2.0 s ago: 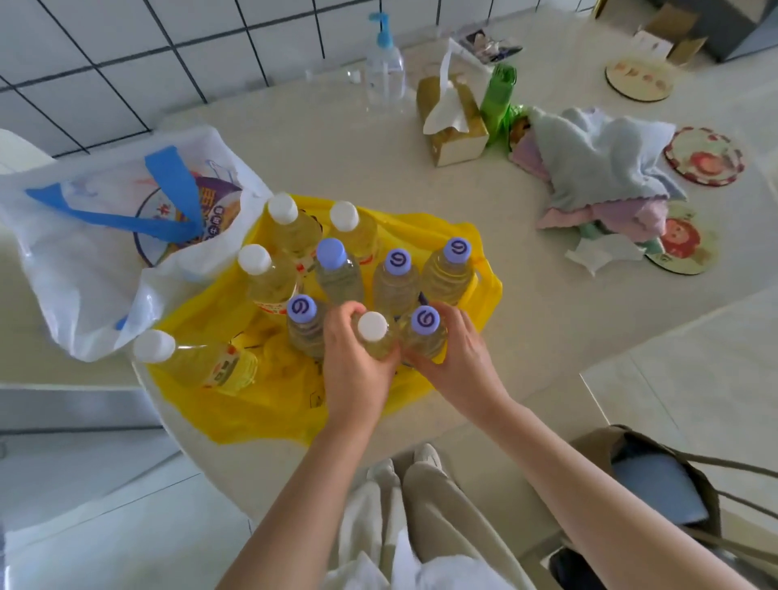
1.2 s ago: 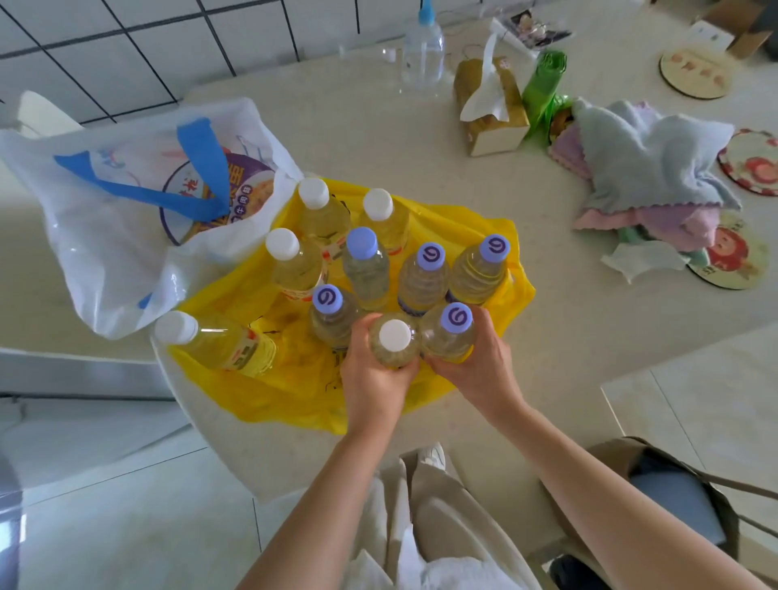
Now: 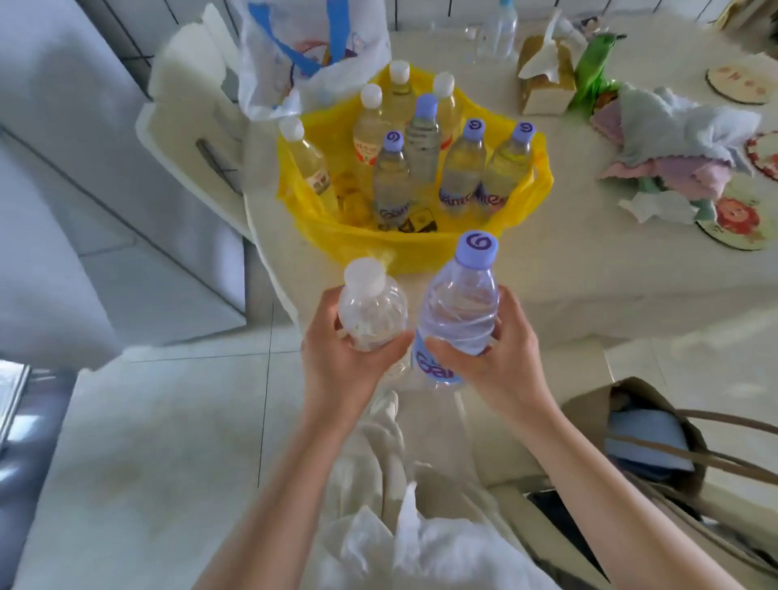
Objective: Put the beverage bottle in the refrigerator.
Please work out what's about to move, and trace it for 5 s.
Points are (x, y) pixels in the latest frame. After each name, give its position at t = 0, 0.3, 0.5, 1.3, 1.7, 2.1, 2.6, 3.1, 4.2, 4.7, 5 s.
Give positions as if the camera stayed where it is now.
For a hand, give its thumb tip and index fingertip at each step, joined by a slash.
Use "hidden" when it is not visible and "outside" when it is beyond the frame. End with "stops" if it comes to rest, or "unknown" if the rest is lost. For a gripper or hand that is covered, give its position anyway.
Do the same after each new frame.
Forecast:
white-capped clear water bottle: (372, 314) (315, 462) (230, 571) outside outside outside outside outside outside outside outside
Ganten water bottle with logo cap: (456, 314) (403, 436) (319, 525) outside outside outside outside outside outside outside outside
left hand: (415, 335)/(367, 291) (364, 468)/(309, 431) (289, 564)/(222, 536) outside outside outside outside outside outside outside outside
right hand: (429, 345)/(458, 293) (381, 482)/(403, 410) (306, 573)/(312, 504) outside outside outside outside outside outside outside outside

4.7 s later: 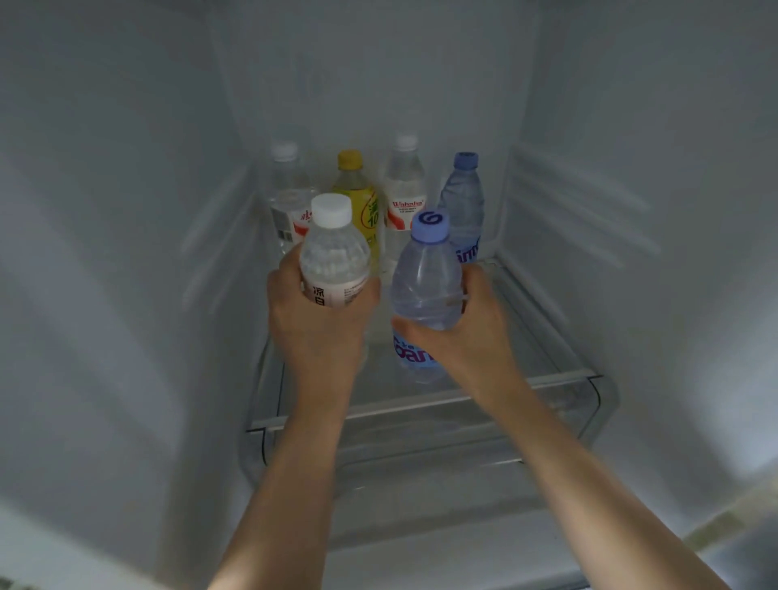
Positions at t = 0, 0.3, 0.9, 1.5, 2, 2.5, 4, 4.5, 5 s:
white-capped clear water bottle: (334, 270) (331, 273) (324, 276) (297, 235) (290, 239) (292, 242) hidden hidden hidden
Ganten water bottle with logo cap: (425, 296) (420, 294) (405, 285) (357, 246) (355, 247) (356, 244) hidden hidden hidden
left hand: (377, 279)/(316, 245) (375, 282)/(315, 250) (358, 320)/(309, 277) (332, 280)/(284, 249) (326, 281)/(275, 250) (317, 316)/(286, 290) unknown
right hand: (393, 322)/(435, 282) (389, 319)/(425, 275) (383, 343)/(414, 288) (341, 294)/(371, 261) (336, 296)/(372, 258) (374, 296)/(391, 279) unknown

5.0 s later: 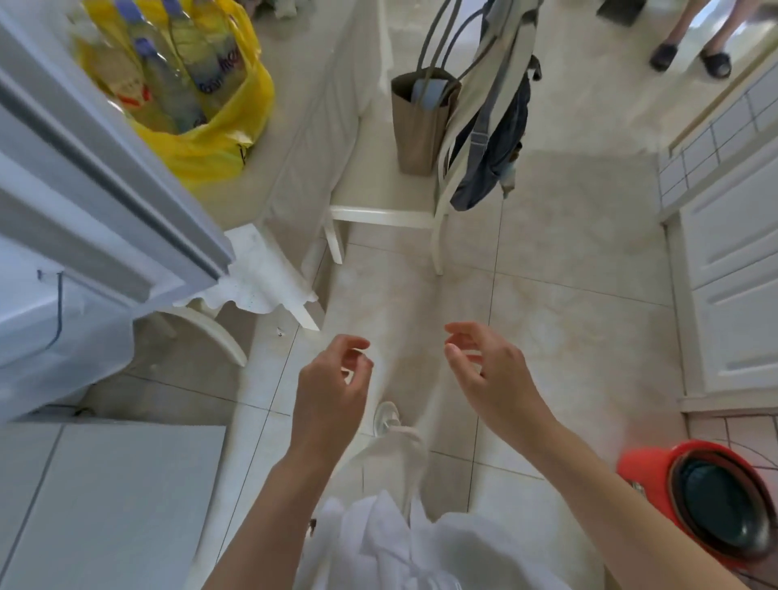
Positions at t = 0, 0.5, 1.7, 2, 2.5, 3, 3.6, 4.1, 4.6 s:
Ganten water bottle with logo cap: (170, 89) (170, 89) (170, 89) (166, 87) (178, 100) (186, 106) (146, 59) (234, 78) (368, 156)
Ganten water bottle with logo cap: (192, 51) (192, 51) (192, 51) (193, 48) (204, 70) (204, 71) (192, 12) (266, 46) (353, 111)
left hand: (361, 355)/(372, 347) (334, 188)/(334, 172) (174, 60)/(129, 59) (172, 59)/(138, 66) (188, 74)/(142, 76) (196, 78)/(157, 82) (157, 17)/(127, 38) (253, 41)/(201, 37) (388, 106)/(366, 130)
right hand: (450, 346)/(443, 329) (374, 168)/(375, 151) (213, 35)/(212, 14) (193, 41)/(186, 8) (195, 62)/(189, 38) (198, 71)/(188, 42) (181, 10)/outside (271, 39)/(243, 12) (384, 94)/(338, 82)

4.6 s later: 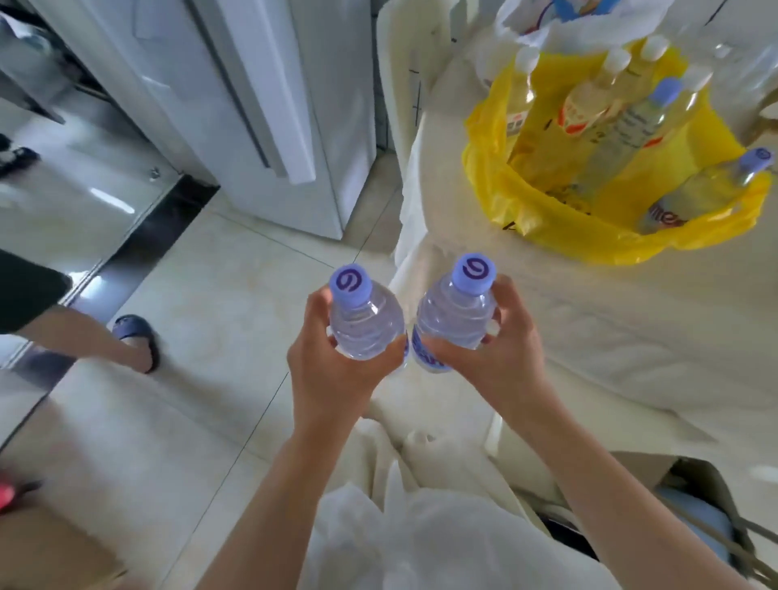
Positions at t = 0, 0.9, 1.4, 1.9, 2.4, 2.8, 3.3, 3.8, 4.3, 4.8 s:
Ganten water bottle with logo cap: (366, 316) (0, 364) outside outside outside outside outside outside outside outside
Ganten water bottle with logo cap: (452, 314) (121, 333) (87, 212) (63, 94) (58, 39) outside outside outside outside outside
left hand: (407, 344)/(357, 301) (16, 369)/outside outside outside outside outside outside outside outside outside
right hand: (428, 342)/(458, 284) (61, 366)/(86, 306) (14, 222)/(43, 175) outside/(15, 47) outside outside outside outside outside outside

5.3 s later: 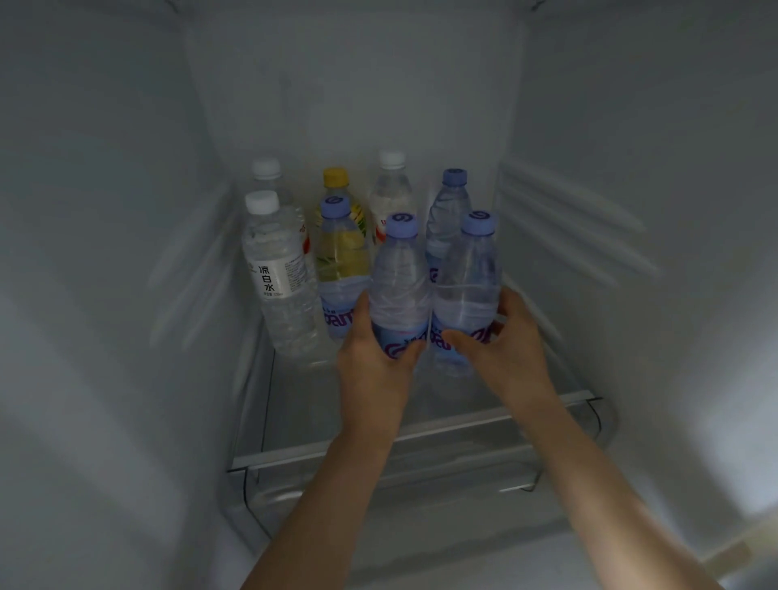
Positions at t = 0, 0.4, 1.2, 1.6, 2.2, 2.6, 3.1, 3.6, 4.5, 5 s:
Ganten water bottle with logo cap: (399, 290) (407, 263) (399, 255) (403, 256) (403, 256) hidden hidden hidden hidden hidden
Ganten water bottle with logo cap: (467, 290) (464, 267) (454, 250) (451, 251) (451, 251) hidden hidden hidden hidden hidden
left hand: (425, 339)/(375, 286) (432, 302)/(376, 266) (401, 308)/(392, 302) (415, 384)/(418, 366) outside outside unknown
right hand: (442, 334)/(475, 290) (446, 300)/(473, 266) (447, 302)/(460, 289) (485, 380)/(494, 351) outside unknown

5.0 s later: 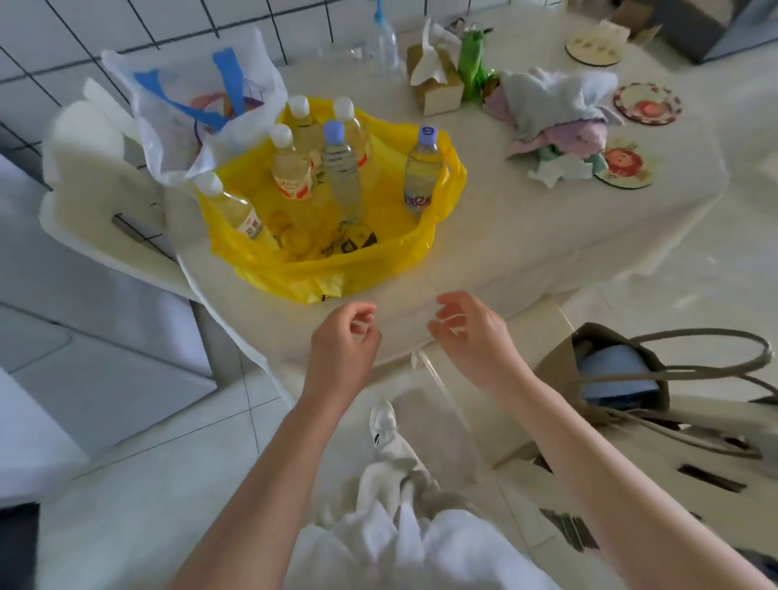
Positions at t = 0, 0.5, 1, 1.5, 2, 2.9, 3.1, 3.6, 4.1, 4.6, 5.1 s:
slim water bottle with plain blue cap: (342, 173) (342, 173) (345, 170) (345, 189) (350, 199) (320, 292) (319, 369) outside outside outside outside
Ganten water bottle with logo cap: (422, 173) (422, 173) (423, 171) (425, 177) (418, 197) (414, 259) (400, 317) (247, 533) outside outside outside
left hand: (370, 325)/(374, 307) (353, 168)/(317, 140) (360, 154)/(333, 137) (363, 178)/(329, 158) (364, 187)/(343, 178) (363, 284)/(311, 269) (362, 370)/(309, 354) outside outside outside outside
right hand: (430, 320)/(436, 298) (410, 170)/(439, 145) (407, 163)/(429, 135) (402, 185)/(426, 143) (398, 204)/(415, 164) (398, 279)/(404, 230) (389, 350)/(387, 297) outside/(212, 546) outside outside outside

